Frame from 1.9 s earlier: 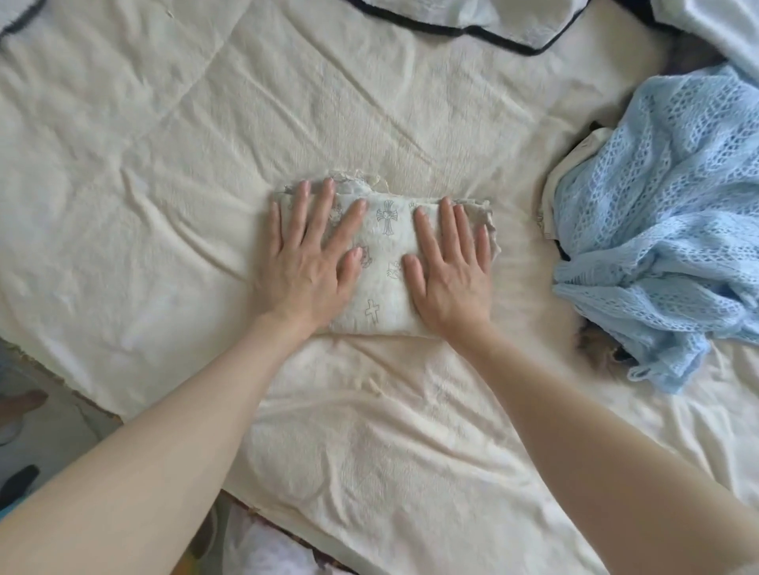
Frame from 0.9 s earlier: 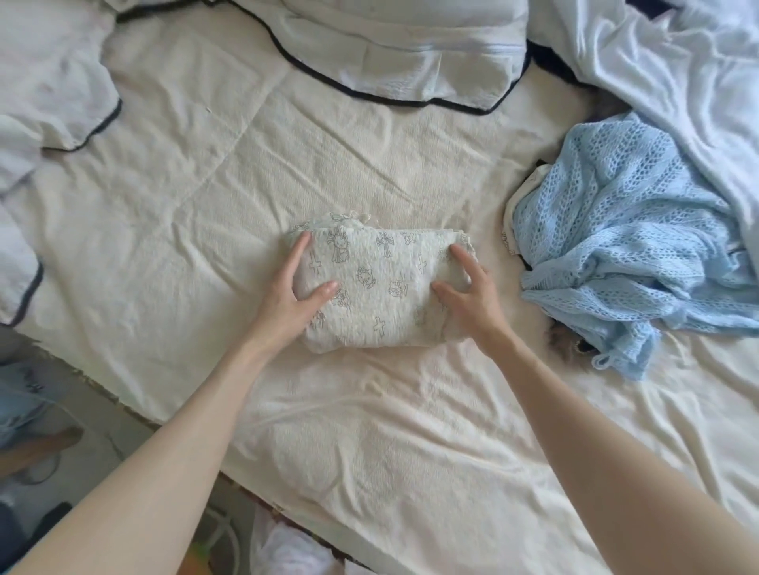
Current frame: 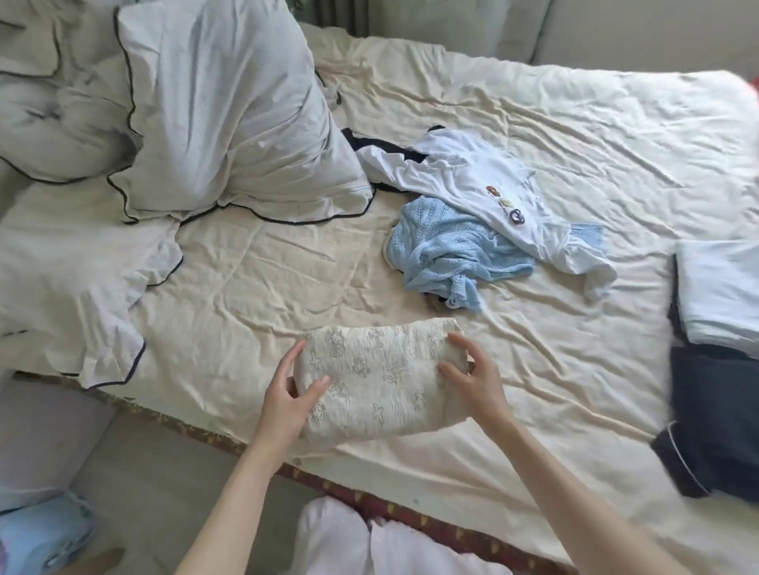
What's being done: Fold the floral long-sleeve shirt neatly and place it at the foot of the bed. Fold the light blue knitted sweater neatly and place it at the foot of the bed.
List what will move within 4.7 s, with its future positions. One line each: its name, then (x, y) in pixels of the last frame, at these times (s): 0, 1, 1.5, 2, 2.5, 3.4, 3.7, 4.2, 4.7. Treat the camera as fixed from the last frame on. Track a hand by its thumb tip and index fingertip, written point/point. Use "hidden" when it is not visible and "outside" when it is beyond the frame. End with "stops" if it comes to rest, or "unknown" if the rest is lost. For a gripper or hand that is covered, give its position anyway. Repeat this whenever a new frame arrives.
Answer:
cream floral long-sleeve shirt: (379, 379) (693, 552) outside outside outside stops
left hand: (332, 374)/(309, 334) (651, 474)/(675, 431) outside outside outside outside (620, 413)/(624, 384) (454, 361)/(445, 326) (440, 368)/(434, 331)
right hand: (440, 366)/(443, 337) outside outside outside (737, 454)/outside outside (652, 433)/(671, 401) (516, 343)/(521, 317) (461, 269)/(455, 262)

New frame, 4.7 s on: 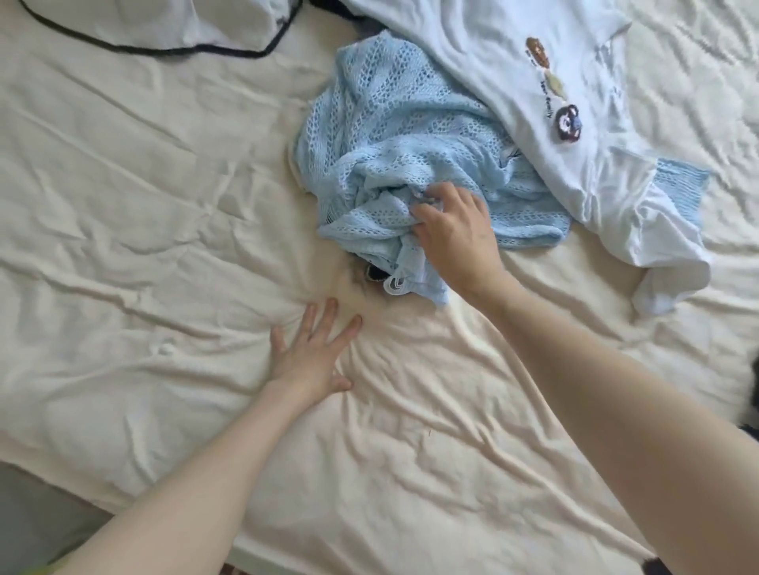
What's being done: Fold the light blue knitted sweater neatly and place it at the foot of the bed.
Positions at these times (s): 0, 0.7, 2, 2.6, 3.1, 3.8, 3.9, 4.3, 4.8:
light blue knitted sweater: (403, 166) (417, 190) (411, 380) (392, 342) (418, 359) (398, 353) (401, 359) (411, 341) (405, 331)
left hand: (351, 377)/(356, 312) (490, 381)/(482, 273) outside (462, 381)/(486, 384) (385, 475)/(405, 479) (395, 433)/(404, 422) (402, 433)/(413, 418) (488, 377)/(509, 328) (498, 473)/(511, 479)
right hand: (418, 218)/(413, 199) (561, 324)/(538, 280) outside (510, 500)/(494, 464) (567, 557)/(537, 538) (491, 383)/(484, 404) (514, 396)/(503, 399) (582, 504)/(589, 528) (534, 452)/(539, 412)

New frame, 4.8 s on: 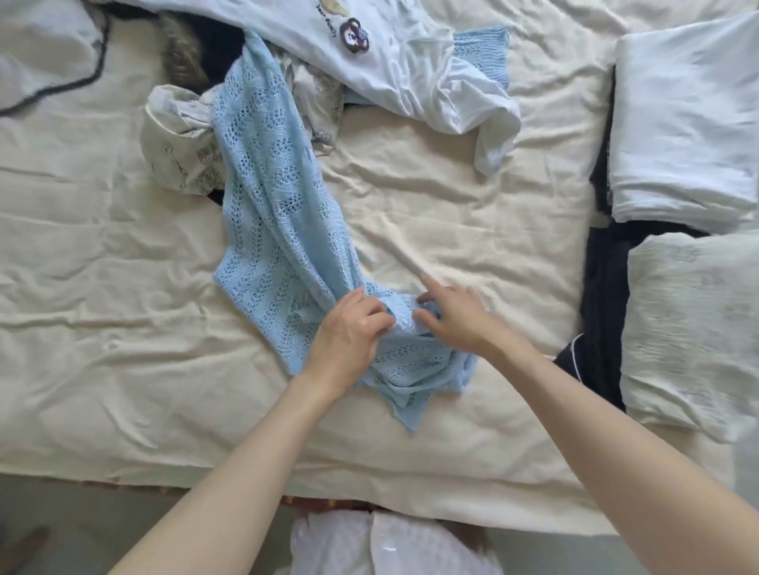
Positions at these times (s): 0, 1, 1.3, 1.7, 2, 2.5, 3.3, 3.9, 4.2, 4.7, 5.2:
light blue knitted sweater: (318, 267) outside hidden hidden hidden hidden hidden hidden hidden hidden hidden

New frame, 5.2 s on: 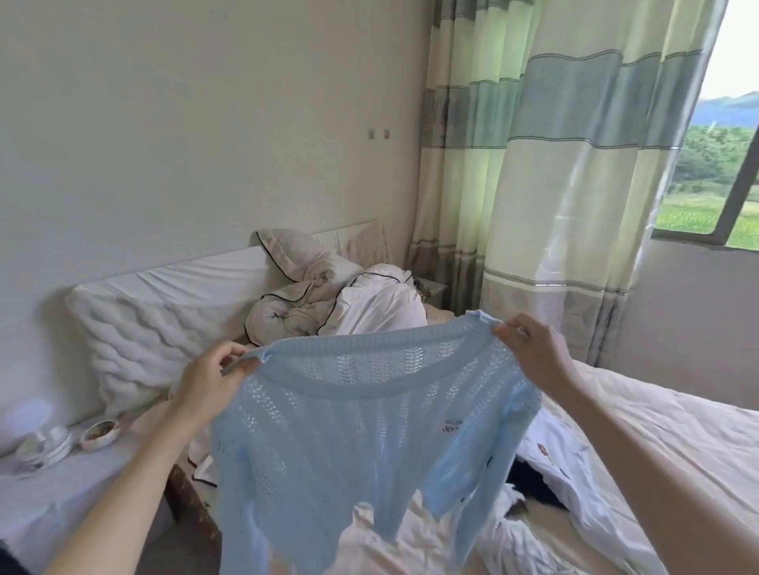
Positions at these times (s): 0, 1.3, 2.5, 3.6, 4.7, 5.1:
light blue knitted sweater: (368, 433) (348, 501) (354, 503) (340, 498) (348, 525) (351, 523)
left hand: (257, 360)/(252, 362) (293, 407)/(283, 410) (306, 435)/(297, 432) (235, 456)/(234, 449) outside outside
right hand: (494, 326)/(501, 337) (414, 385)/(421, 396) (391, 428)/(399, 419) (307, 525)/(316, 506) outside outside

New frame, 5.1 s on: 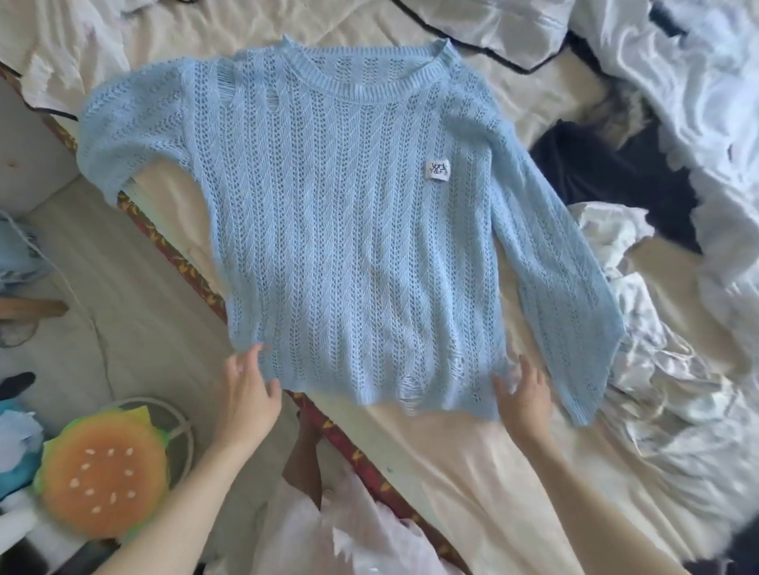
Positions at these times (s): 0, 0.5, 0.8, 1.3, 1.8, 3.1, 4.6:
light blue knitted sweater: (356, 231) (360, 229) (369, 235) (406, 231) (376, 230) (365, 207) (405, 201)
left hand: (274, 382)/(257, 346) (448, 406)/(465, 373) (444, 403)/(464, 376) (521, 274)/(535, 284) (385, 262)/(386, 261) (440, 118)/(431, 127) (492, 118)/(487, 105)
right hand: (495, 378)/(516, 361) (554, 380)/(557, 383) (606, 329)/(622, 314) (677, 278)/(671, 279) (473, 344)/(461, 326) (475, 182)/(452, 188) (499, 192)/(504, 195)

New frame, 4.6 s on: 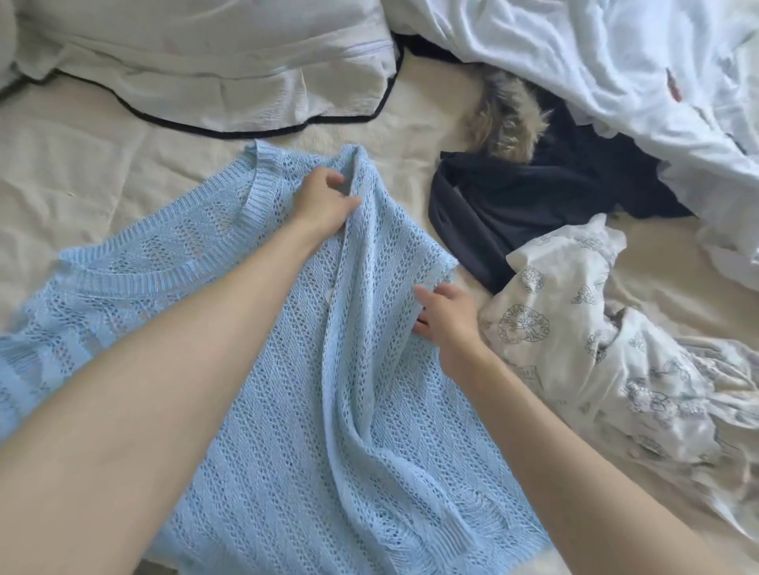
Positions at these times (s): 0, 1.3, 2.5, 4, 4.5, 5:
light blue knitted sweater: (308, 368) (279, 449) (244, 458) (55, 560) (245, 444) (282, 431)
left hand: (359, 202)/(346, 184) (272, 546)/(269, 532) outside outside (106, 485)/(112, 439) (133, 508)/(121, 493)
right hand: (413, 290)/(421, 295) outside (85, 531)/(81, 474) (110, 499)/(97, 444) (280, 522)/(283, 462) (306, 517)/(297, 466)

